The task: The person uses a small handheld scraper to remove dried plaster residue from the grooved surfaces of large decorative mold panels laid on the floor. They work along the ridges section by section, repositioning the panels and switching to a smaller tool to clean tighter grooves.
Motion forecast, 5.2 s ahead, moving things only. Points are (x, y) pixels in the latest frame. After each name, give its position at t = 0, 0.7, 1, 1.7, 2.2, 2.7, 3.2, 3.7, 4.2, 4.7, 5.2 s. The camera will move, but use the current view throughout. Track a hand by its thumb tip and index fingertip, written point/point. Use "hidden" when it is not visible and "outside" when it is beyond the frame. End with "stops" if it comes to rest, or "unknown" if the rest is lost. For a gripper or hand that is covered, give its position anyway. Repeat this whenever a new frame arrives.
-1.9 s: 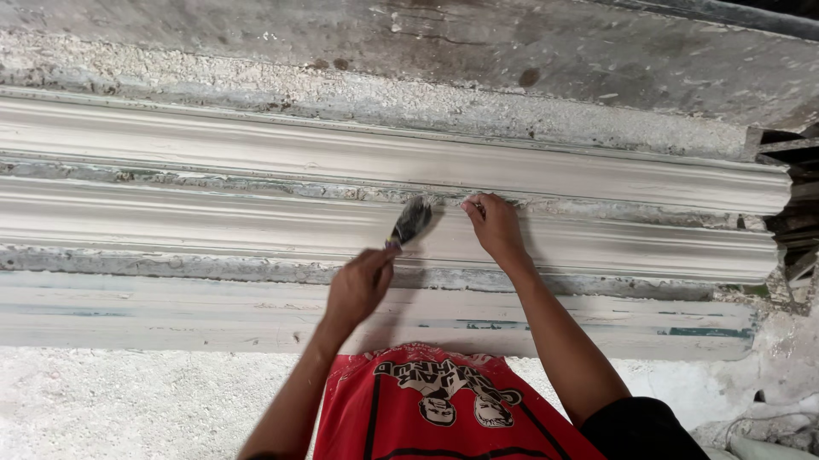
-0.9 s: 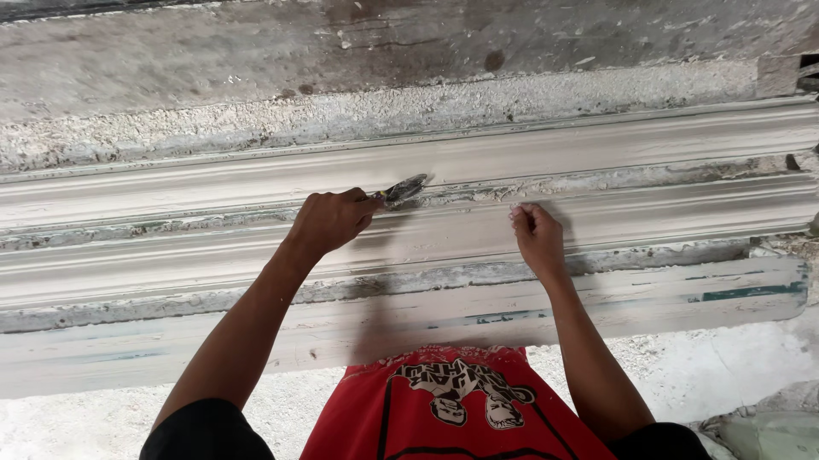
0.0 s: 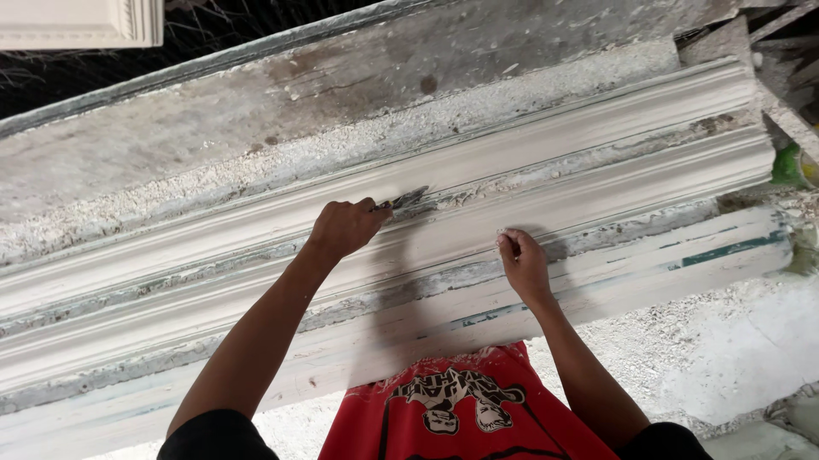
metal scraper with purple handle: (389, 206) (381, 234) (376, 233) (426, 329) (461, 354) (411, 446) outside outside outside outside outside
left hand: (382, 217)/(387, 212) (372, 252)/(379, 240) (368, 246)/(373, 239) (422, 350)/(420, 323) (470, 375)/(453, 353) outside/(406, 447) outside outside outside outside outside
right hand: (501, 237)/(502, 232) (530, 287)/(532, 283) (496, 285)/(497, 277) (480, 317)/(482, 312) (544, 323)/(539, 318) (501, 355)/(505, 359) outside outside outside outside outside

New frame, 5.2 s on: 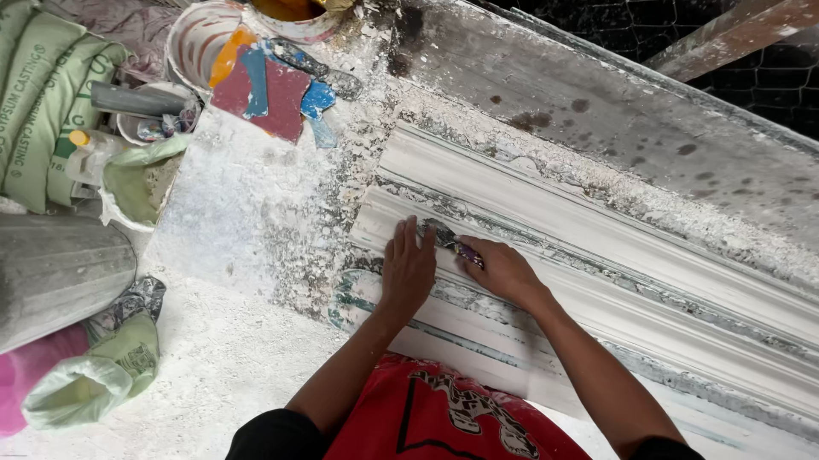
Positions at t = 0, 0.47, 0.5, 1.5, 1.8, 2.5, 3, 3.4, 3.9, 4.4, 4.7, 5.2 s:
metal scraper with purple handle: (456, 245) (469, 241) (461, 238) (427, 226) (438, 230) (420, 221) (429, 223) (411, 214) (449, 212) (436, 237) (420, 231) (424, 224)
left hand: (420, 250)/(424, 222) (442, 247)/(440, 230) (432, 244)/(431, 227) (418, 238)/(418, 221) (414, 235)/(414, 220) (400, 240)/(399, 218) (401, 236)/(397, 214) (389, 231)/(390, 213) (370, 213)/(381, 200) (433, 231)/(443, 226) (425, 247)/(419, 233) (424, 228)/(434, 225)
right hand: (461, 262)/(463, 241) (480, 257)/(471, 236) (474, 254)/(465, 234) (446, 242)/(437, 224) (452, 242)/(441, 225) (439, 234)/(429, 216) (434, 232)/(424, 211) (425, 230)/(418, 209) (448, 229)/(451, 206) (432, 303)/(440, 262) (532, 311)/(543, 293) (578, 340)/(600, 325)

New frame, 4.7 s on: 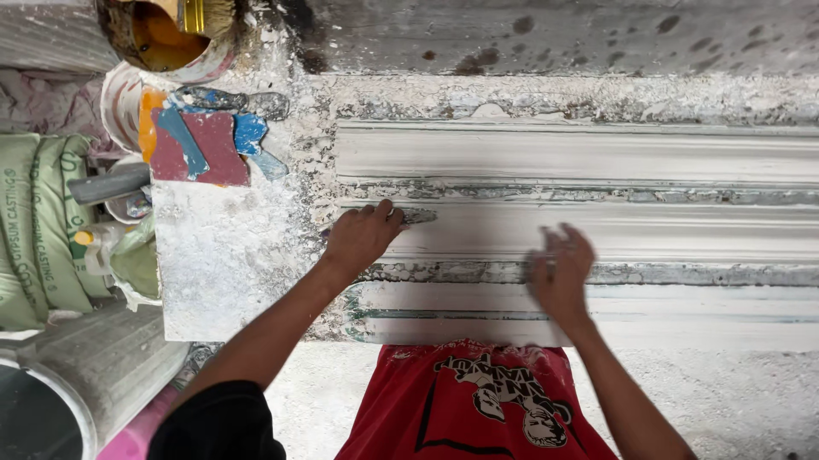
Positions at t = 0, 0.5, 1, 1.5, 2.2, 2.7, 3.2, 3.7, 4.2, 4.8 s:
metal scraper with purple handle: (392, 216) (393, 207) (429, 204) (479, 204) (498, 206) (544, 209) (669, 203) (795, 208) outside outside
left hand: (403, 230)/(392, 218) (395, 211)/(405, 203) (426, 211)/(434, 201) (487, 212)/(485, 203) (513, 213)/(509, 206) (552, 215)/(545, 211) (677, 212)/(668, 206) (794, 219)/(787, 214) outside outside
right hand: (537, 253)/(542, 230) (595, 264)/(614, 242) (595, 266)/(614, 242) (598, 266)/(615, 243) (623, 270)/(647, 246) (617, 273)/(644, 250) (634, 284)/(648, 258) outside outside outside

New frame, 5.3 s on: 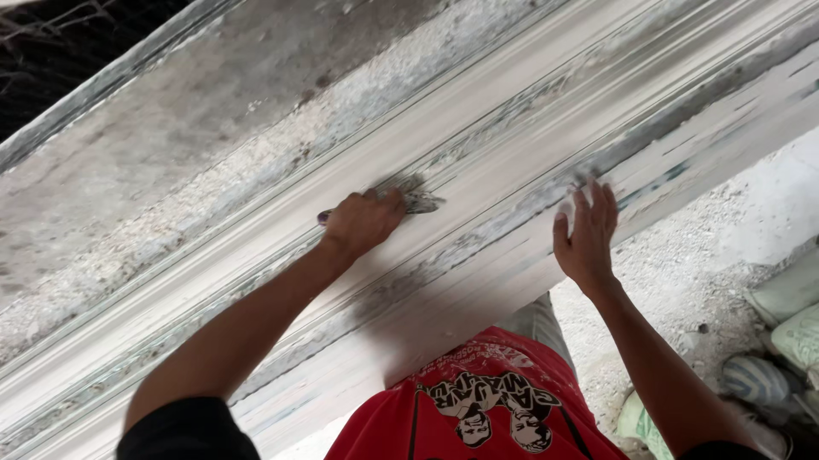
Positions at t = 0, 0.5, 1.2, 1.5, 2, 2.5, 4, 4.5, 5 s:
metal scraper with purple handle: (386, 208) (510, 113) (541, 105) (537, 104) (586, 70) (650, 33) outside (564, 125) (477, 311)
left hand: (385, 218)/(389, 204) (511, 126)/(519, 107) (550, 116)/(554, 100) (548, 110)/(553, 94) (593, 79)/(592, 63) (658, 34)/(654, 27) outside (563, 126)/(554, 140) (483, 312)/(475, 309)
right hand: (561, 216)/(575, 189) (712, 97)/(729, 68) (772, 33)/(793, 3) (773, 34)/(790, 3) outside outside outside outside (522, 171)/(514, 170)

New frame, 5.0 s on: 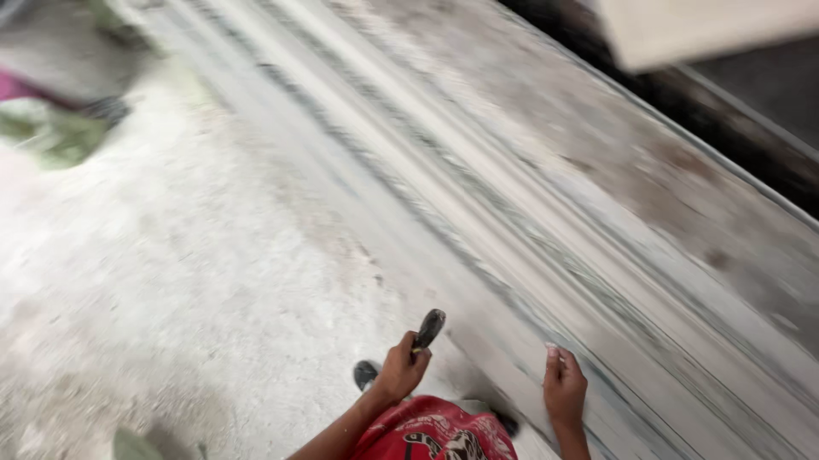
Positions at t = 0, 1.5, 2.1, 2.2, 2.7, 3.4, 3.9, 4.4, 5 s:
metal scraper with purple handle: (420, 344) (202, 78) (217, 18) (228, 23) (228, 22) (215, 14) outside (188, 17) (192, 1)
left hand: (422, 348)/(419, 343) (209, 88)/(200, 79) (230, 31)/(215, 17) (237, 33)/(227, 26) (235, 25)/(222, 16) (222, 16)/(209, 5) outside (178, 24)/(183, 10) (177, 1)/(191, 9)
right hand: (555, 354)/(551, 351) (300, 84)/(307, 95) (289, 55)/(297, 47) (290, 56)/(298, 47) (292, 60)/(299, 50) (291, 59)/(298, 49) (288, 63)/(297, 51) (292, 138)/(317, 133) (286, 138)/(312, 149)

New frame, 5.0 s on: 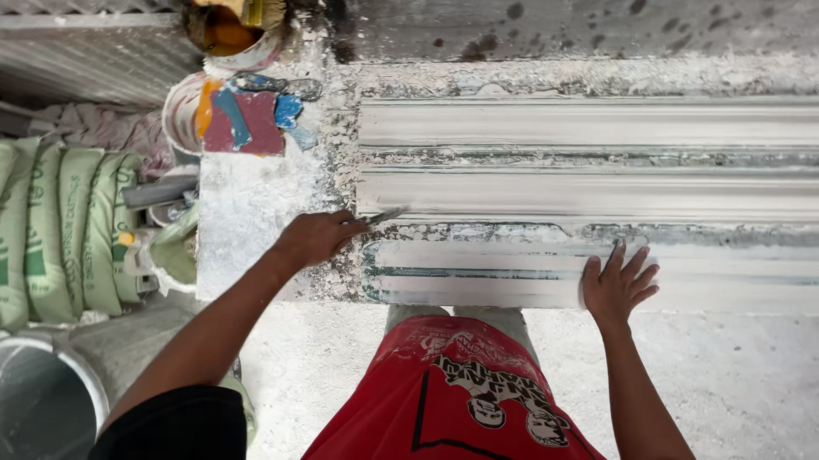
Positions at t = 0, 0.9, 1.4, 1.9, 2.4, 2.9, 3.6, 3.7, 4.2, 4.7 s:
metal scraper with purple handle: (365, 222) (400, 224) (446, 227) (497, 225) (558, 225) (608, 225) (720, 222) (750, 224) outside outside
left hand: (356, 239)/(370, 230) (391, 245)/(407, 233) (434, 241)/(448, 232) (487, 241)/(492, 237) (548, 243)/(555, 234) (594, 239)/(602, 233) (703, 237)/(707, 230) (733, 239)/(738, 230) outside outside
right hand: (592, 261)/(619, 246) (570, 273)/(617, 254) (566, 274)/(616, 252) (562, 272)/(613, 249) (556, 270)/(607, 250) (552, 269)/(597, 252) (734, 270)/(779, 264) (733, 268)/(775, 258) (719, 267)/(764, 258) (750, 294)/(770, 270)

